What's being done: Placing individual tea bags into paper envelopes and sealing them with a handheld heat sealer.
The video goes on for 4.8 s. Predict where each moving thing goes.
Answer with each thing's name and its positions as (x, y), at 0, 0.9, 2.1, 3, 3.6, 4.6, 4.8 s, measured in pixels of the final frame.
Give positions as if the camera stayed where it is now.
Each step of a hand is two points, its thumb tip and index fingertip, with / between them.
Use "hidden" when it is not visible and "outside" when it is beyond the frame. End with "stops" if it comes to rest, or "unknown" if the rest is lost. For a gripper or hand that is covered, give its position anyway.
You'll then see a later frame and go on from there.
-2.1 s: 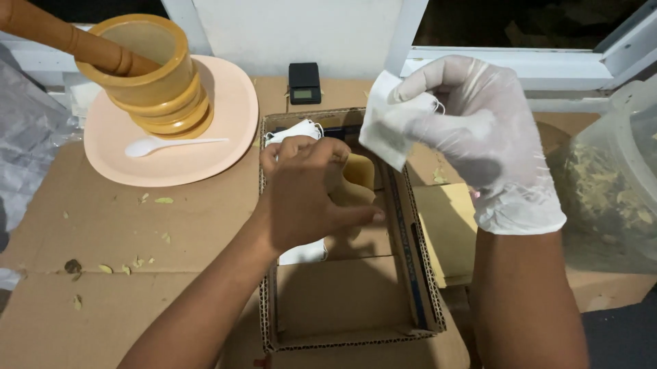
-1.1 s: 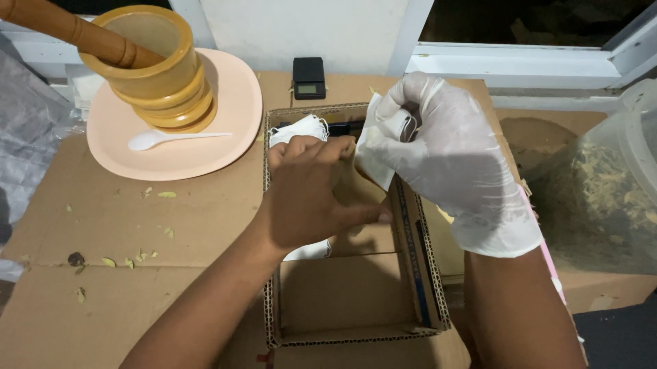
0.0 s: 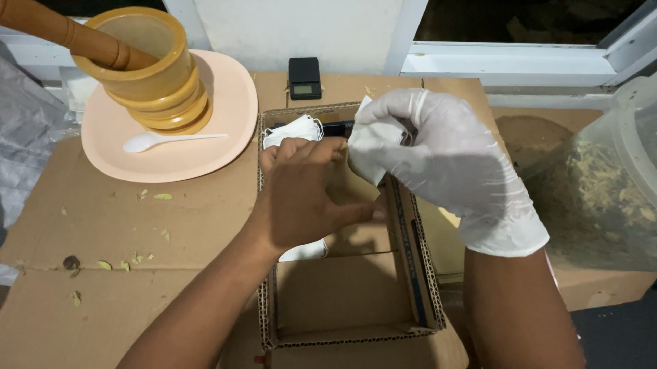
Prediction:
white tea bag: (372, 144) (371, 147) (369, 154) (382, 143) (394, 123) (368, 142) (372, 140)
brown paper envelope: (354, 187) (354, 187) (355, 188) (360, 180) (361, 170) (341, 191) (341, 192)
left hand: (388, 213)/(351, 165) (386, 218)/(349, 147) (388, 215)/(350, 155) (359, 215)/(346, 151) (356, 198)/(348, 139) (338, 175)/(306, 96) (324, 168)/(306, 99)
right hand: (357, 140)/(371, 154) (362, 149)/(353, 159) (373, 171)/(402, 170) (380, 158)/(404, 65) (377, 156)/(412, 72) (354, 170)/(380, 98) (355, 163)/(385, 97)

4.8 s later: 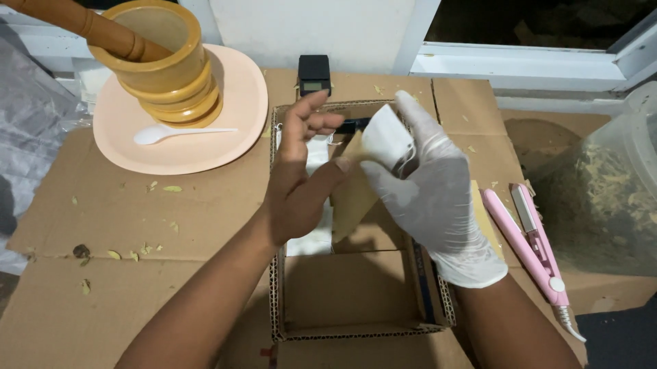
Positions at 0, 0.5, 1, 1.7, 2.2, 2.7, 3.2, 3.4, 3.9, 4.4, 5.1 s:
white tea bag: (387, 138) (398, 131) (413, 148) (393, 161) (405, 160) (405, 155) (407, 161) (399, 157) (393, 162) hidden hidden
brown paper envelope: (354, 189) (369, 162) (362, 164) (360, 170) (366, 172) (366, 175) (372, 178) (369, 177) (364, 169) stops
left hand: (339, 164)/(323, 96) (387, 222)/(353, 111) (366, 195)/(355, 109) (362, 204)/(362, 121) (367, 202)/(364, 122) (358, 207)/(369, 131) (358, 211)/(370, 144) (355, 211)/(369, 143) (363, 205)/(367, 140) (364, 211)/(364, 140) (369, 208)/(357, 145)
right hand: (370, 161)/(401, 95) (390, 142)/(432, 96) (386, 177)/(431, 71) (372, 179)/(397, 99) (380, 179)/(409, 96) (398, 168)/(404, 103) (398, 150)/(425, 181) (395, 158)/(398, 104) (362, 179)/(408, 84) (374, 193)/(393, 98) (364, 188)/(379, 102)

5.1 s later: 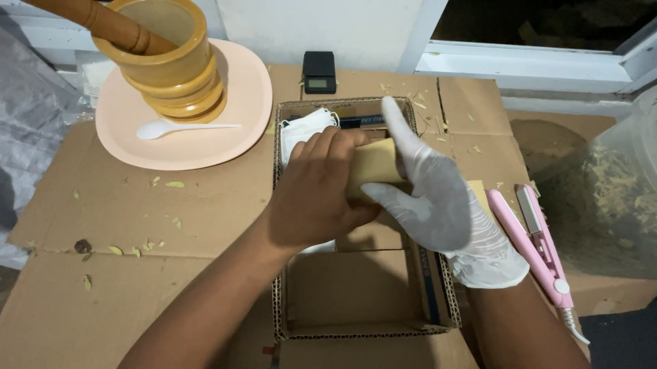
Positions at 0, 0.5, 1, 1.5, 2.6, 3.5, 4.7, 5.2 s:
brown paper envelope: (372, 167) (362, 153) (369, 164) (364, 164) (377, 185) stops
left hand: (376, 206)/(364, 142) (386, 196)/(333, 137) (371, 205)/(354, 131) (389, 208)/(355, 129) (371, 183)/(372, 162) (376, 187)/(369, 169) (369, 195)/(372, 178) (366, 186)/(360, 182)
right hand: (372, 186)/(389, 98) (397, 171)/(419, 96) (407, 156)/(411, 109) (395, 172)/(409, 90) (393, 176)/(390, 112) (400, 171)/(391, 120) (387, 179)/(383, 132) (388, 181)/(383, 133)

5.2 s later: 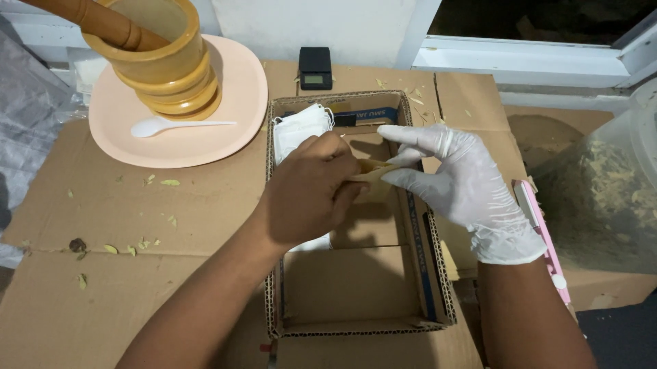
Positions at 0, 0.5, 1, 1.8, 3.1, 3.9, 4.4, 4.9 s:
brown paper envelope: (374, 179) (374, 177) (373, 178) (368, 177) (326, 185) (350, 177) stops
pink handheld heat sealer: (541, 238) (541, 238) (541, 238) (541, 238) (541, 238) (541, 238) (567, 242) (561, 233)
left hand: (362, 183)/(356, 179) (358, 178)/(359, 168) (356, 182)/(361, 175) (362, 184)/(363, 150) (324, 208)/(317, 141) (394, 228)/(406, 145) (534, 241)/(562, 168) (537, 253)/(565, 206)
right hand: (385, 178)/(379, 130) (380, 184)/(372, 149) (380, 186)/(374, 156) (383, 168)/(379, 157) (355, 203)/(341, 176) (389, 187)/(374, 165) (545, 190)/(532, 198) (528, 246)/(544, 235)

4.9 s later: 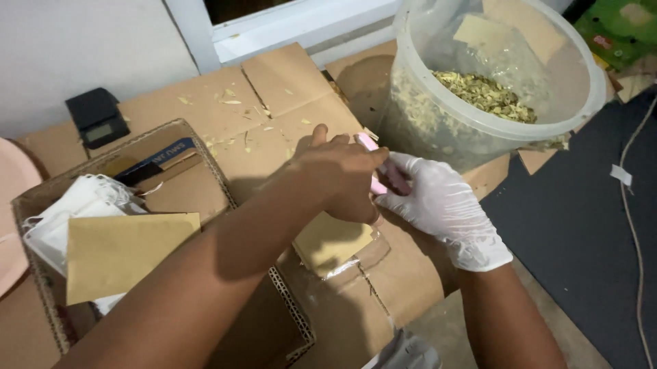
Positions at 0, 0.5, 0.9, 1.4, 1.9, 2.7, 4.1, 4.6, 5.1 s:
brown paper envelope: (123, 253) (123, 253) (123, 253) (112, 261) (105, 250) (131, 239) (142, 236) (123, 245) (115, 255)
pink handheld heat sealer: (388, 182) (338, 157) (17, 219) (100, 212) (153, 178) (141, 196) (125, 215) (140, 208) (133, 217)
left hand: (376, 213)/(387, 152) (297, 166)/(296, 153) (92, 267)/(20, 238) (77, 259)/(71, 259) (86, 223)/(61, 224) (128, 230)/(106, 238) (122, 233)/(128, 226) (148, 252)/(100, 205) (128, 236)/(116, 208)
right hand: (378, 202)/(388, 183) (310, 187)/(323, 146) (94, 227)/(37, 231) (122, 226)/(113, 226) (188, 189)/(146, 182) (158, 211)/(149, 176) (164, 213)/(109, 192) (179, 208)/(138, 184) (168, 233)/(119, 190)

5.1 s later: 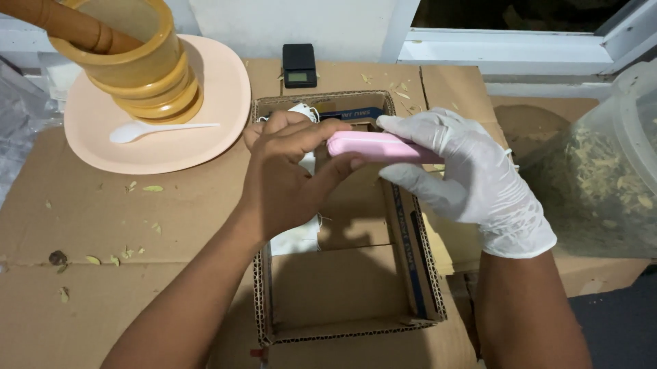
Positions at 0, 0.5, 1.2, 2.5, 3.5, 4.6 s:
pink handheld heat sealer: (385, 148) (381, 145) (383, 147) (376, 149) (366, 156) (368, 151)
left hand: (360, 161)/(358, 137) (351, 175)/(338, 128) (351, 178)/(340, 137) (353, 184)/(348, 138) (354, 178)/(338, 155) (351, 183)/(339, 136)
right hand: (389, 172)/(381, 124) (386, 155)/(381, 125) (385, 161)/(381, 127) (379, 152)/(369, 150) (368, 153)/(365, 162) (376, 151)/(364, 146)

